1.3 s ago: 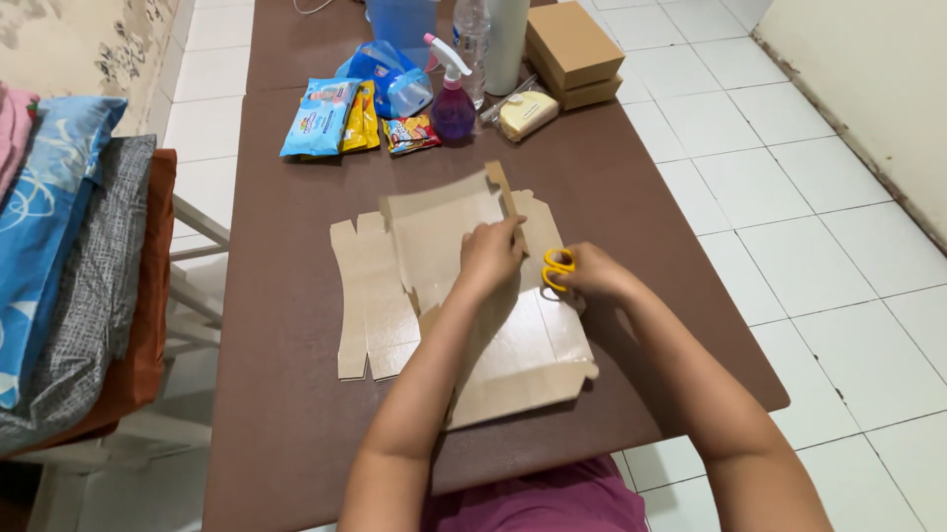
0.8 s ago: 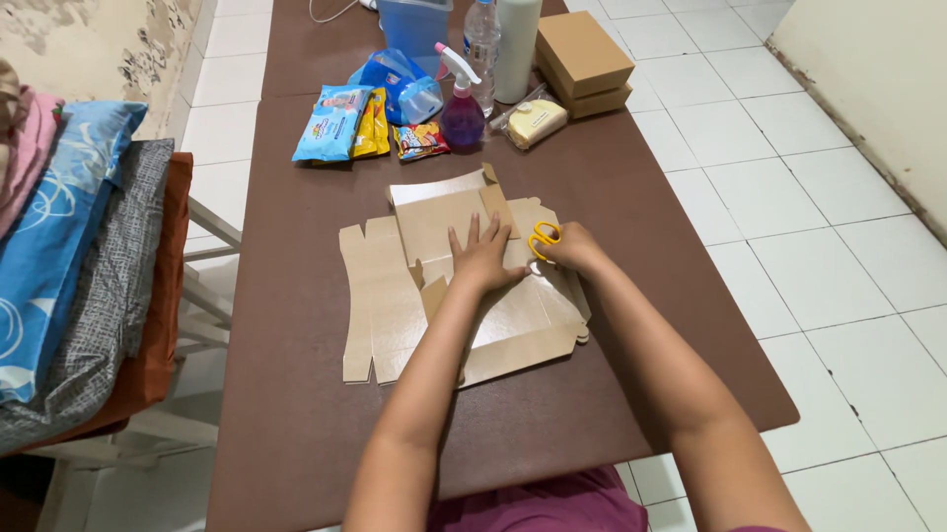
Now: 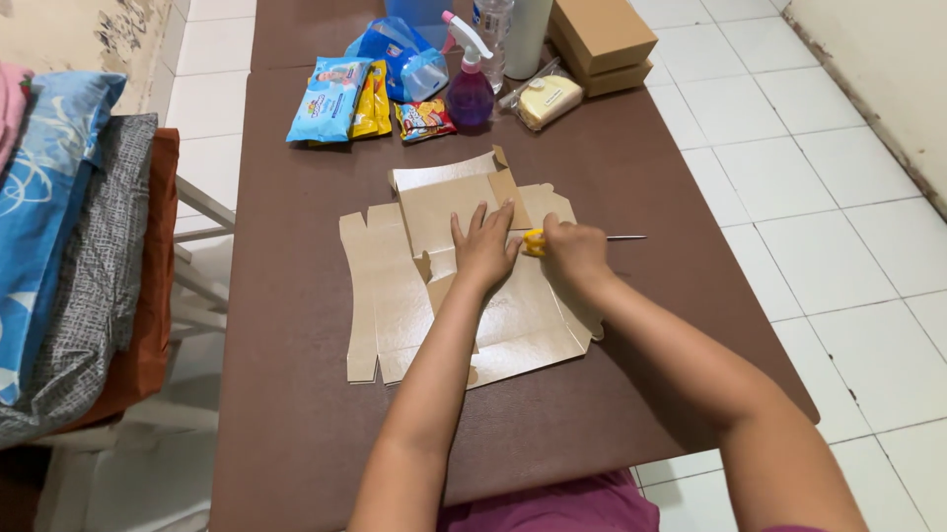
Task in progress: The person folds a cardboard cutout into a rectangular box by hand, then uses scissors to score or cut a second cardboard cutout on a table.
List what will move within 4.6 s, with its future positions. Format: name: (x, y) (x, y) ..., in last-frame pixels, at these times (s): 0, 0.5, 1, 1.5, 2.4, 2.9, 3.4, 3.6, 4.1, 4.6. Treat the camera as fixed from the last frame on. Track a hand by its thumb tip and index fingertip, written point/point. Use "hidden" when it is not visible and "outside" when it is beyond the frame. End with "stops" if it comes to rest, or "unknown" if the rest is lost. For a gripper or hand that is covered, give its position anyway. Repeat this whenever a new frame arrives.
yellow-handled scissors: (553, 241) (544, 222) (543, 216) (584, 241) (597, 270) (565, 284) (572, 283) (553, 314) (565, 266) (552, 224)
brown cardboard box cutout with folded flaps: (476, 254) (470, 253) (471, 253) (478, 257) (488, 235) (483, 231) (483, 228) (482, 229) (482, 221) (481, 220)
left hand: (517, 240)/(509, 200) (512, 237)/(509, 202) (512, 237)/(510, 202) (545, 280)/(513, 240) (560, 301)/(532, 243) (546, 311)/(530, 249) (548, 322)/(526, 249) (511, 263)/(501, 213) (522, 243)/(521, 209) (519, 242)/(516, 211)
right hand: (552, 246)/(554, 237) (549, 220)/(550, 216) (546, 213)/(548, 203) (570, 245)/(583, 242) (585, 273)/(591, 272) (553, 293)/(557, 270) (568, 294)/(554, 270) (547, 322)/(534, 278) (544, 275)/(569, 262) (553, 221)/(553, 214)

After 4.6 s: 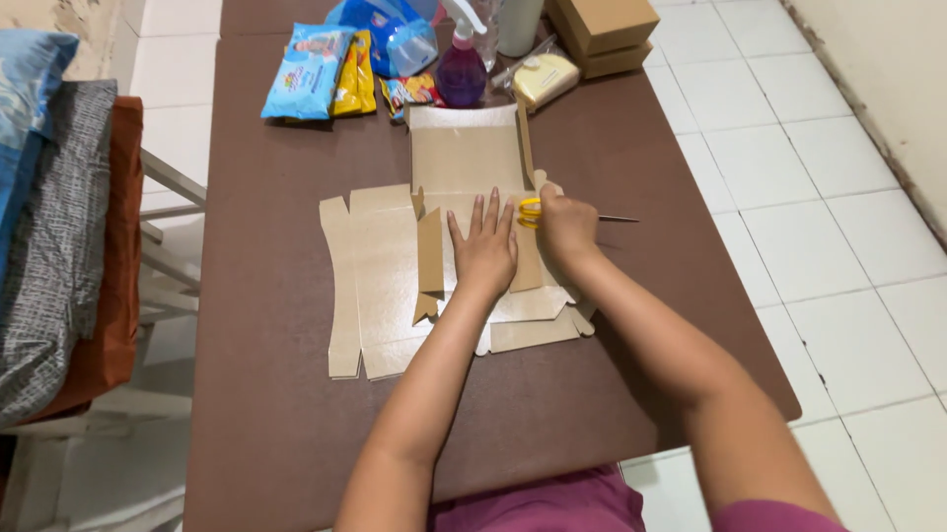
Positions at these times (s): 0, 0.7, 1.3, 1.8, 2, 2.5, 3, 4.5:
yellow-handled scissors: (546, 214) (553, 261) (551, 261) (589, 286) (591, 311) (558, 364) (554, 280) (577, 246)
left hand: (512, 233)/(509, 201) (511, 233)/(509, 198) (510, 235)/(508, 201) (528, 303)/(523, 246) (535, 306)/(526, 241) (527, 293)/(521, 241) (526, 316)/(518, 236) (560, 254)/(543, 246)
right hand: (546, 211)/(547, 204) (552, 254)/(556, 249) (552, 261)/(554, 255) (579, 295)/(584, 266) (582, 319)/(585, 282) (553, 360)/(531, 304) (552, 277)/(559, 272) (550, 249)/(580, 225)

